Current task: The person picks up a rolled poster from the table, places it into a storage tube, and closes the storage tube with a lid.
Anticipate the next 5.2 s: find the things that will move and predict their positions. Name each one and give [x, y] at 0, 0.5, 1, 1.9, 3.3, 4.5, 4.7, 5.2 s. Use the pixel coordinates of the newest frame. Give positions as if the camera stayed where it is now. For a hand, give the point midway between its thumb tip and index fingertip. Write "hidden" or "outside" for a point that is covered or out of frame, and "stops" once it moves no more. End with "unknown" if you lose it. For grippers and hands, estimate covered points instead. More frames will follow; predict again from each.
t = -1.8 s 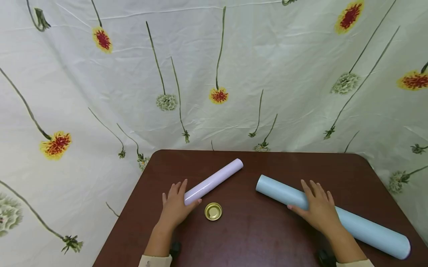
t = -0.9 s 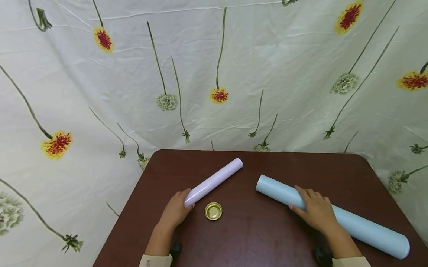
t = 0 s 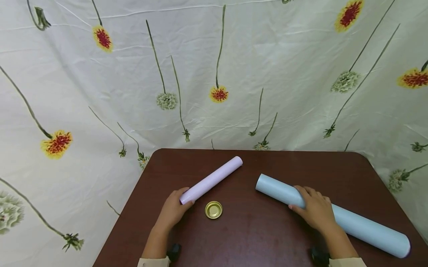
light blue storage tube: [328, 214] [328, 214] [328, 213] [329, 210] [325, 202] [322, 202] stops
left hand: [183, 194] [181, 189] [177, 186] [170, 186] stops

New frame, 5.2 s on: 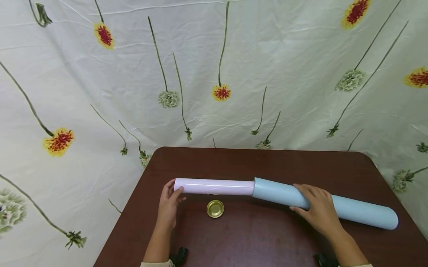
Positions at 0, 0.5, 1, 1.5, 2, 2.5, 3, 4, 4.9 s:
light blue storage tube: [322, 203] [321, 203] [319, 203] [317, 203] [316, 203] [314, 203] [313, 203] stops
left hand: [172, 182] [173, 182] [174, 182] [174, 182] [176, 182] [177, 182] [179, 182] [182, 184] [185, 184]
right hand: [283, 196] [282, 196] [281, 197] [279, 197] [278, 197] [277, 197] [275, 197] [273, 198] [272, 197]

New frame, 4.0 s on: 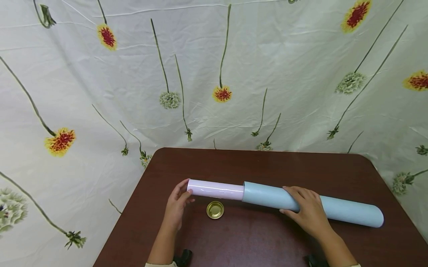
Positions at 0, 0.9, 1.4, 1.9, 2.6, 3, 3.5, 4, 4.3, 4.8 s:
light blue storage tube: [311, 204] [310, 204] [308, 204] [308, 204] [305, 204] [304, 204] [303, 204] stops
left hand: [183, 184] [185, 184] [186, 185] [187, 185] [188, 185] [189, 185] [190, 185] [191, 186] stops

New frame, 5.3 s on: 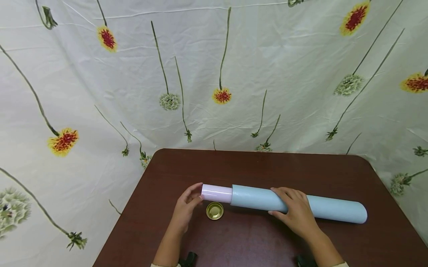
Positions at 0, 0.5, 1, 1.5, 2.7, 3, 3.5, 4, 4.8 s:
left hand: [195, 189] [197, 191] [199, 191] [202, 192] [208, 194] [209, 194] [211, 196] [214, 196] [217, 199]

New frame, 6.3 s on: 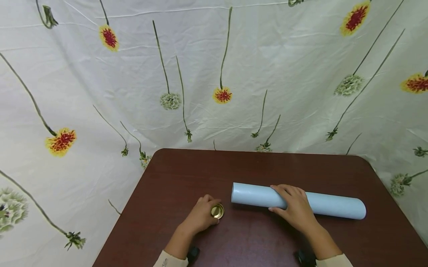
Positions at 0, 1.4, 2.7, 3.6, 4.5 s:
light blue storage tube: [298, 201] [295, 202] [287, 205] [282, 205] [279, 204]
round gold lid: [217, 211] [222, 195] hidden hidden hidden
left hand: [212, 210] [216, 194] [217, 191] [220, 192] [214, 190]
right hand: [262, 197] [259, 198] [252, 204] [246, 204] [246, 202]

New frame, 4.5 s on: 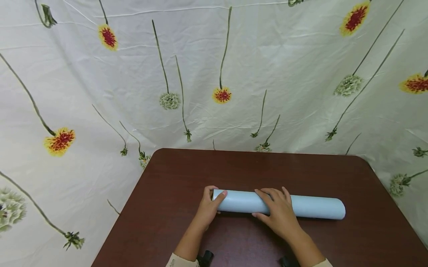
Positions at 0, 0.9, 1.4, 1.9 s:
light blue storage tube: [278, 204] [263, 199] [254, 195] [254, 193]
left hand: [213, 189] [200, 187] [193, 186] [192, 186]
right hand: [245, 202] [271, 195] [294, 191] [298, 193]

